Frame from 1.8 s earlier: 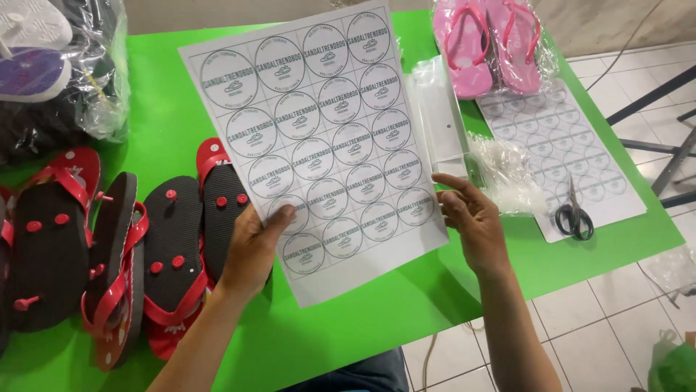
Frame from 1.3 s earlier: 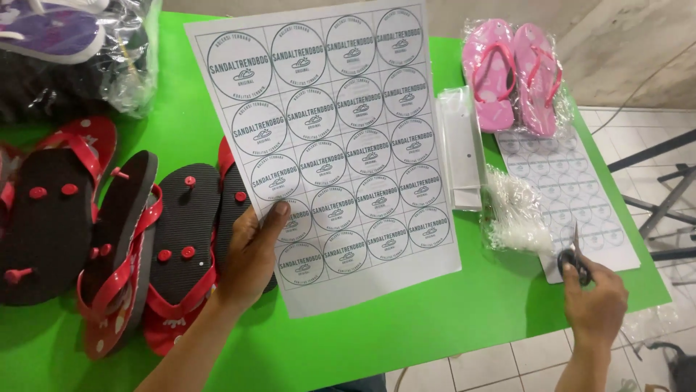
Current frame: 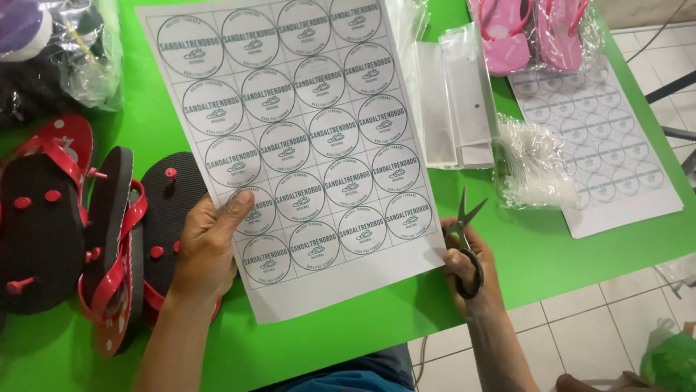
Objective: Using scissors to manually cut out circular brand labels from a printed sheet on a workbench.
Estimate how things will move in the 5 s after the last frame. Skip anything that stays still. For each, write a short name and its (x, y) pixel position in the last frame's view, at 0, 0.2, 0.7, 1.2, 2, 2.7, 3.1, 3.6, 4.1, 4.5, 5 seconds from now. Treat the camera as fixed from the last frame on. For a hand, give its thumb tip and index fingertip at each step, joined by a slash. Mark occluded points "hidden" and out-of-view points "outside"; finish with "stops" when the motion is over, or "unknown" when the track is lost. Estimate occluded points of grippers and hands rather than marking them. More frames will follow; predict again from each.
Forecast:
printed sheet of round labels: (304, 158) (301, 166) (342, 198) (338, 199) (347, 201) (319, 201) (277, 164) (275, 174) (155, 103) (187, 149) (190, 160)
black-handled scissors: (463, 237) (463, 227) (464, 203) (467, 191) (440, 113) (441, 170) (432, 190) (452, 117) (374, 211) (382, 234) (384, 232)
left hand: (249, 186)/(264, 181) (254, 195)/(266, 185) (276, 232)/(295, 215) (278, 216)/(294, 202) (188, 204)/(255, 182) (256, 194)/(249, 178) (206, 170)/(187, 141) (309, 259)/(323, 258) (259, 187)/(282, 190) (287, 214)/(313, 213) (285, 221)/(329, 237)
right hand: (447, 249)/(442, 220) (429, 238)/(442, 217) (430, 210)/(443, 190) (429, 198)/(445, 178) (422, 147)/(422, 117) (408, 184)/(420, 161) (397, 207)/(415, 171) (427, 146)/(431, 112) (357, 233)/(346, 214) (364, 260)/(360, 239) (367, 261)/(366, 241)

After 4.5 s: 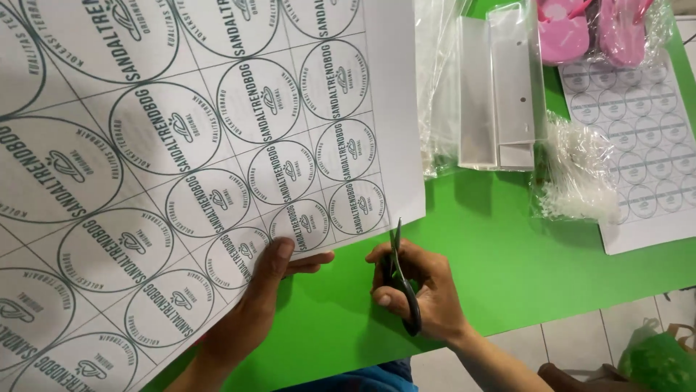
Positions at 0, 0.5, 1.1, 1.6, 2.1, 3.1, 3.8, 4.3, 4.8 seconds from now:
printed sheet of round labels: (169, 163) (175, 174) (176, 166) (166, 142) (166, 142) (163, 139) (158, 139) (156, 141) (167, 149)
black-handled scissors: (398, 274) (402, 273) (400, 268) (387, 239) (382, 245) (382, 244) (380, 239) stops
left hand: (287, 242)/(318, 232) (285, 246)/(335, 259) (291, 243)/(320, 240) (282, 220)/(309, 207) (276, 224)/(306, 216) (273, 223)/(310, 228) (270, 225)/(305, 227) (272, 228)/(308, 230) (275, 227)/(308, 219)
right hand: (374, 294)/(371, 263) (378, 296)/(377, 266) (377, 289)/(375, 261) (365, 260)/(361, 236) (360, 265)/(357, 240) (361, 264)/(361, 245) (359, 260)/(361, 246) (357, 254)/(360, 243) (359, 254)/(362, 241)

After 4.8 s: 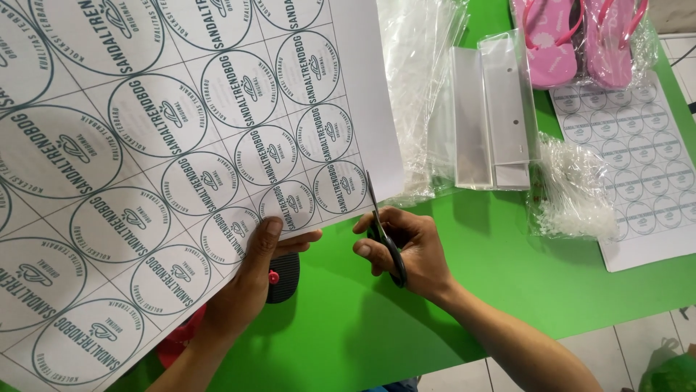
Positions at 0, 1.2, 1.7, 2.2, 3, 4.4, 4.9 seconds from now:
printed sheet of round labels: (165, 150) (171, 153) (169, 151) (175, 163) (182, 178) (178, 165) (178, 165)
left hand: (273, 223)/(307, 215) (278, 226)/(315, 230) (275, 224)/(319, 233) (282, 230)/(320, 239) (290, 239)/(316, 239) (278, 237)/(303, 226) (280, 239)/(308, 236)

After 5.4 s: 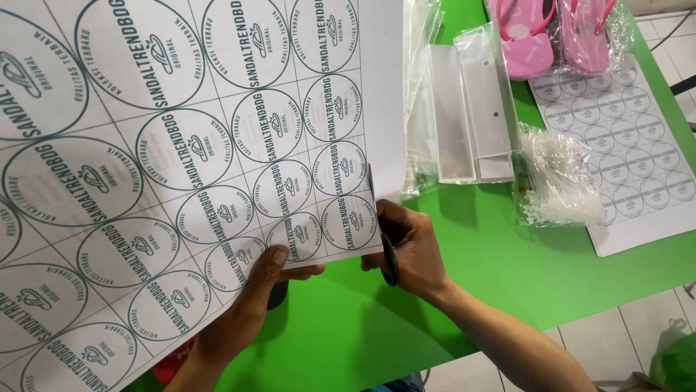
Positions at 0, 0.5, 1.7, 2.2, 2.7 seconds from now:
printed sheet of round labels: (187, 183) (184, 181) (194, 180) (198, 184) (209, 192)
black-handled scissors: (380, 226) (377, 223) (379, 210) stops
left hand: (288, 249)/(301, 238) (287, 249)/(296, 230) (289, 248)/(304, 229) (292, 251)/(308, 231) (298, 253)/(319, 230)
right hand: (359, 243)/(357, 230) (352, 241)/(355, 232) (354, 221)/(351, 211) stops

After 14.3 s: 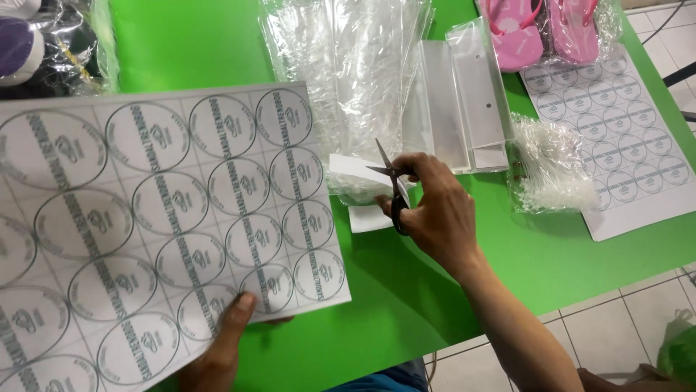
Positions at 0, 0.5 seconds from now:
printed sheet of round labels: (169, 240) (194, 174)
black-handled scissors: (395, 187) (490, 235)
white paper strip: (368, 194) (483, 264)
left hand: (253, 295)/(202, 253) (256, 282)/(260, 248)
right hand: (382, 201)/(395, 169) (474, 253)/(476, 226)

